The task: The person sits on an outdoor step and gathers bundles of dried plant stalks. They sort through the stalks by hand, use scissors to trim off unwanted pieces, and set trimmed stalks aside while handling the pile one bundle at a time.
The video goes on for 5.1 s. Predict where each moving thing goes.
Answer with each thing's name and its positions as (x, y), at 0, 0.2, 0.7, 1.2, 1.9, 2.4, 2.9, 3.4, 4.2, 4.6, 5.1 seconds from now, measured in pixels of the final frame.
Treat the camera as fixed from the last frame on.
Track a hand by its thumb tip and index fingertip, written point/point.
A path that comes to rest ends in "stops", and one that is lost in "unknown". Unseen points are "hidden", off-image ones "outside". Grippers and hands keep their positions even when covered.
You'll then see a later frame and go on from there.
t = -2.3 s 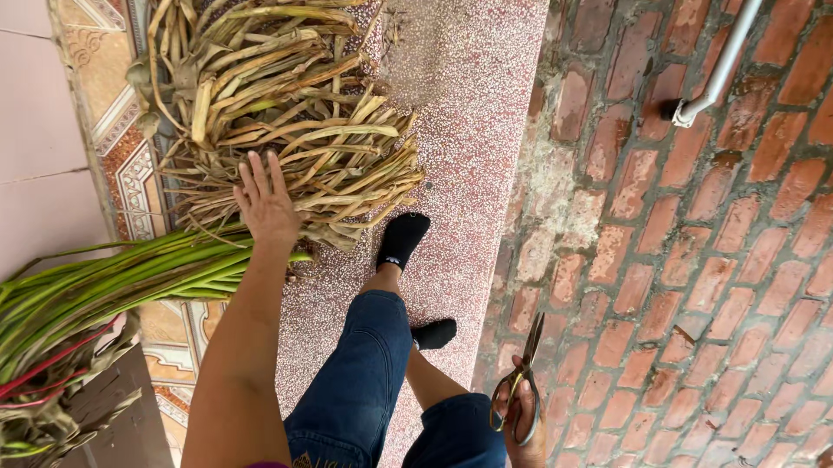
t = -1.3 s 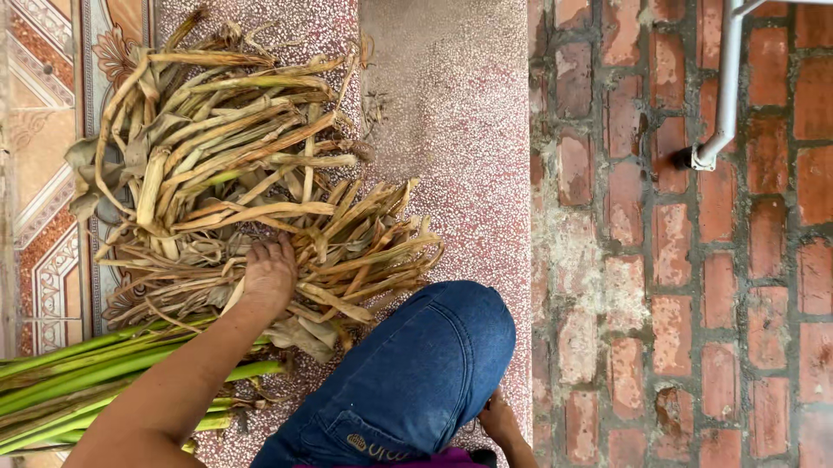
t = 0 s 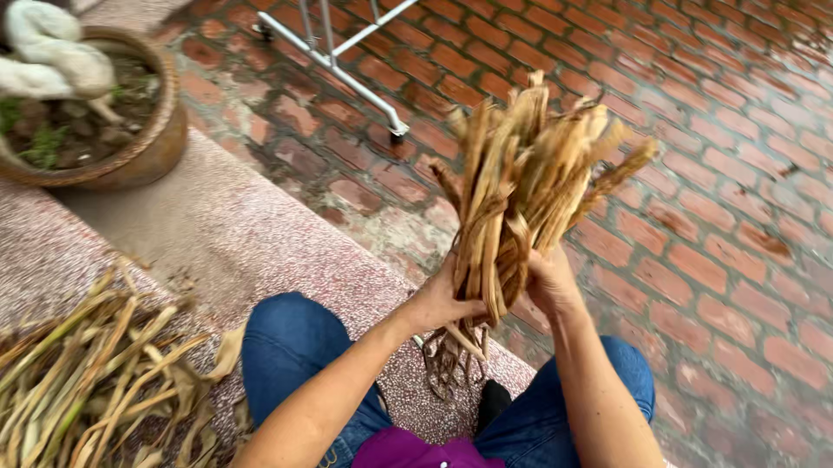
tied bundle of tan dried stalks: (508, 214) (500, 237) (499, 241) (494, 256) (453, 254) (458, 262) (475, 276) (466, 285) (448, 269) (458, 262) (463, 273)
handful of greenish-brown stalks: hidden hidden hidden hidden hidden hidden hidden (533, 250) (672, 325) (633, 315) (523, 268)
left hand: (491, 305)/(473, 232) (472, 286)/(469, 234) (463, 281)/(463, 255) (498, 332)/(466, 251) (445, 281)/(442, 253) (450, 284)/(440, 256) (452, 312)/(459, 268) (480, 348)/(479, 316) (433, 345)/(437, 307) (440, 336)/(442, 309) (435, 338)/(438, 316)
right hand: (526, 253)/(520, 222) (511, 269)/(506, 255) (529, 276)/(523, 253) (494, 293)/(504, 270) (537, 273)/(586, 242) (531, 296)/(533, 279) (504, 281)/(496, 283) (506, 271)/(499, 278) (794, 322)/(786, 309) (585, 340)/(565, 319) (497, 287)/(498, 275)

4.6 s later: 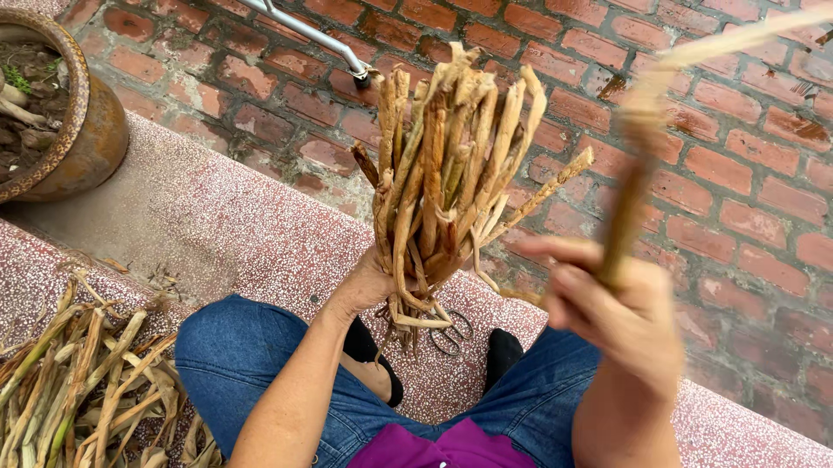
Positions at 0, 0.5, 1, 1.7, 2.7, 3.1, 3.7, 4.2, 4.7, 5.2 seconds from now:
tied bundle of tan dried stalks: (432, 202) (441, 213) (432, 244) (375, 206) (381, 214) (388, 208) (386, 210) (396, 212) (423, 229) (420, 243)
handful of greenish-brown stalks: (625, 227) (500, 194) (633, 186) (668, 213) (609, 214) (590, 216) (486, 225) (505, 222) (507, 225) (548, 222)
left hand: (423, 285)/(424, 256) (421, 288)/(422, 264) (406, 304)/(415, 261) (367, 269)/(370, 235) (371, 282)/(378, 240) (377, 287)/(382, 255) (384, 281)/(386, 254) (383, 288)/(388, 260) (397, 302)/(403, 251) (390, 305)/(395, 276)
right hand: (568, 268)/(544, 246) (473, 222)/(473, 208) (599, 176)/(612, 185) (683, 188)/(673, 184) (596, 187)/(600, 195) (575, 204)/(556, 210) (484, 238)/(481, 222) (484, 228)/(480, 213) (480, 218)/(483, 205) (528, 196)/(549, 178)

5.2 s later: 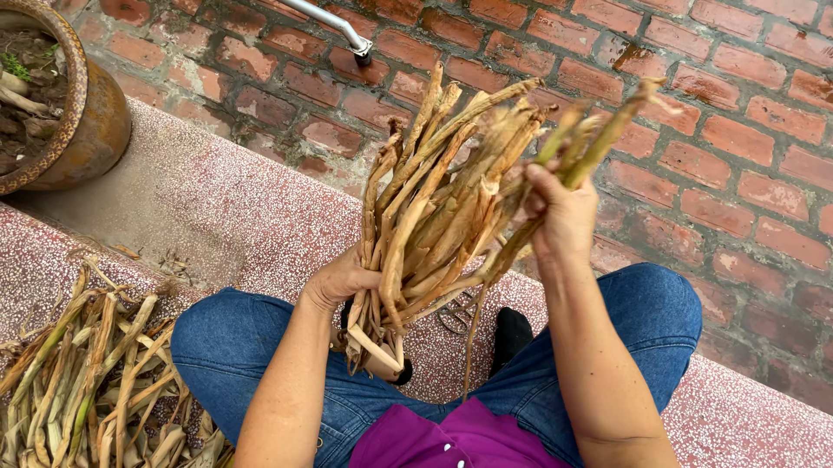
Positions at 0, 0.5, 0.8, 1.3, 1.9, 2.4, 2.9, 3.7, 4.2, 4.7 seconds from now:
tied bundle of tan dried stalks: (423, 221) (381, 215) (393, 202) (422, 216) (404, 226) (309, 211) (308, 212) (362, 220) (373, 220) (340, 221)
handful of greenish-brown stalks: (553, 195) (735, 223) (627, 207) (496, 215) (616, 181) (725, 234) (581, 208) (482, 208) (485, 209) (658, 200)
left hand: (394, 284)/(399, 255) (352, 273)/(370, 232) (367, 269)/(380, 237) (394, 284)/(401, 234) (366, 289)/(387, 236) (267, 273)/(281, 184) (272, 275)/(289, 197) (329, 268)/(354, 212) (351, 274)/(378, 227) (323, 268)/(349, 228)
right hand: (532, 168)/(555, 149) outside/(822, 204) (605, 214)/(599, 198) (468, 199)/(468, 204) (638, 141)/(634, 146) (825, 218)/(804, 215) (544, 215)/(542, 193) (458, 207)/(454, 209) (461, 208)/(457, 209) (706, 163)/(702, 161)

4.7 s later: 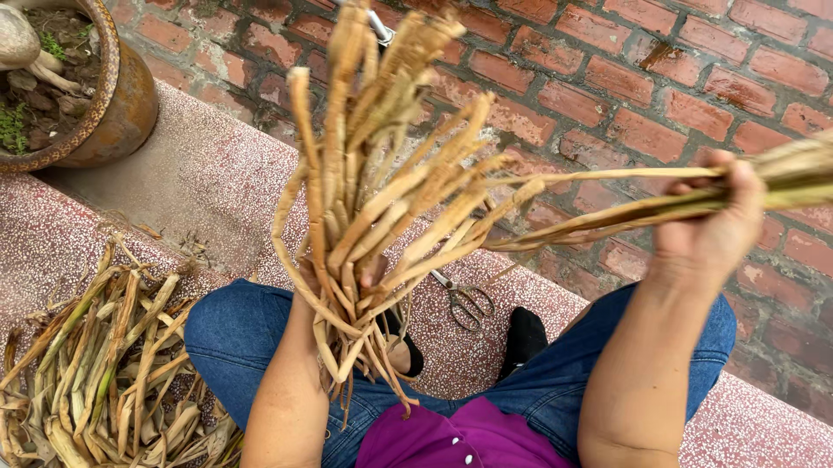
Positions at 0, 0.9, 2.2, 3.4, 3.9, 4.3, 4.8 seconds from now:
tied bundle of tan dried stalks: (364, 208) (448, 179) (418, 195) (463, 237) (471, 226) (439, 214) (456, 242)
handful of greenish-brown stalks: (690, 202) (486, 235) (520, 207) (528, 161) (622, 149) (578, 163) (521, 181)
left hand: (346, 255)/(372, 216) (455, 253)/(420, 192) (423, 204)/(418, 186) (474, 245)/(453, 200) (464, 249)/(453, 203) (434, 235)/(424, 199) (455, 227)/(453, 201)
right hand: (744, 165)/(740, 162) (452, 233)/(451, 235) (498, 208)/(497, 208) (499, 164)/(501, 159) (615, 125)/(626, 112) unknown

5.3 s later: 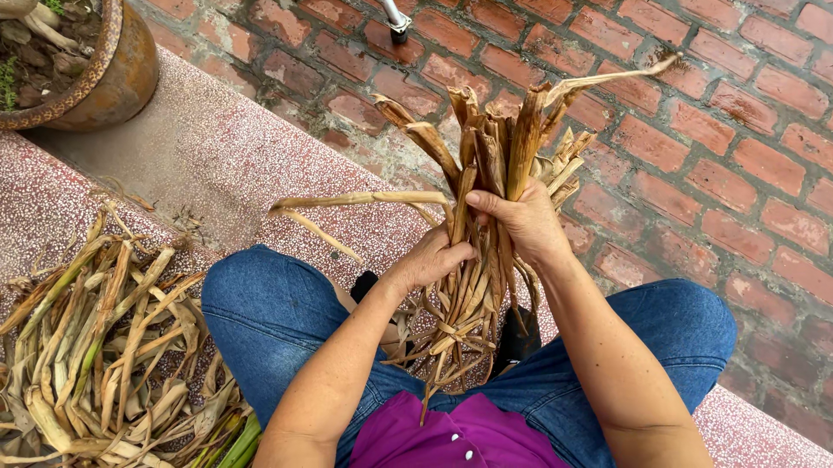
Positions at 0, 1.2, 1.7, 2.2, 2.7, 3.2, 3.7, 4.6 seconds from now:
tied bundle of tan dried stalks: (469, 260) (487, 247) (432, 225) (431, 216) (445, 231) (437, 232) (379, 179) (315, 216)
handful of greenish-brown stalks: (510, 182) (621, 157) (644, 157) (668, 158) (517, 182) (552, 172) (616, 170) (564, 177)
left hand: (474, 252)/(479, 233) (461, 269)/(479, 243) (406, 236)/(433, 187) (426, 204)/(429, 174) (442, 206)/(449, 191) (433, 198)/(432, 174) (374, 149)/(376, 167) (443, 190)/(429, 146)
right hand: (472, 197)/(476, 189) (613, 123)/(623, 118) unknown

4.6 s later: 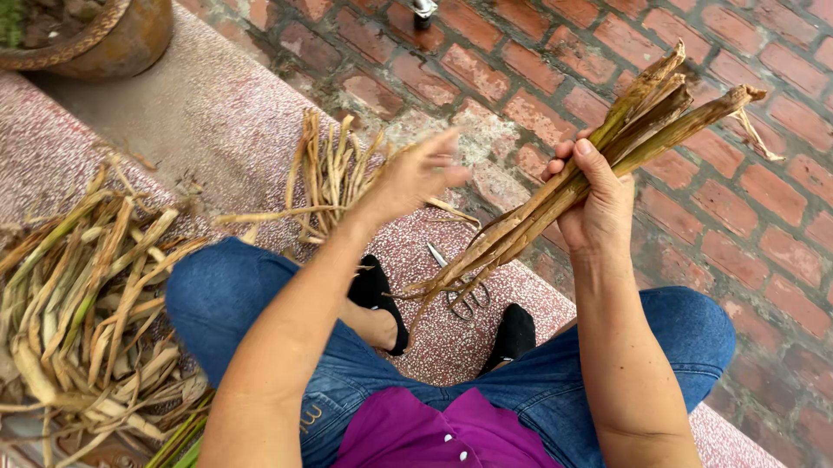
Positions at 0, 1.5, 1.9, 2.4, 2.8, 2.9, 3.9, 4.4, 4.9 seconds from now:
leafy bundle of dried stalks: (85, 306) (72, 308) (6, 249) (233, 18) (392, 58) (403, 63) (416, 117) (385, 140) (382, 152)
handful of greenish-brown stalks: (586, 175) (575, 215) (595, 214) (632, 158) (684, 183) (681, 192) (665, 173) (700, 201) (715, 222)
left hand: (460, 176)/(449, 131) (130, 349)/(61, 416) (34, 289)/outside (84, 57)/outside (282, 74)/(243, 24) (305, 89)/(258, 36) (351, 134)/(327, 92) (331, 143)/(322, 104) (335, 146)/(327, 110)
right hand: (582, 146)/(585, 139) (623, 139)/(628, 163) (644, 147)/(638, 171) (601, 156)/(593, 155) (651, 169)/(638, 171) (645, 184)/(631, 186) (672, 145)/(653, 154) (774, 165)/(751, 178) (811, 191)/(790, 201)

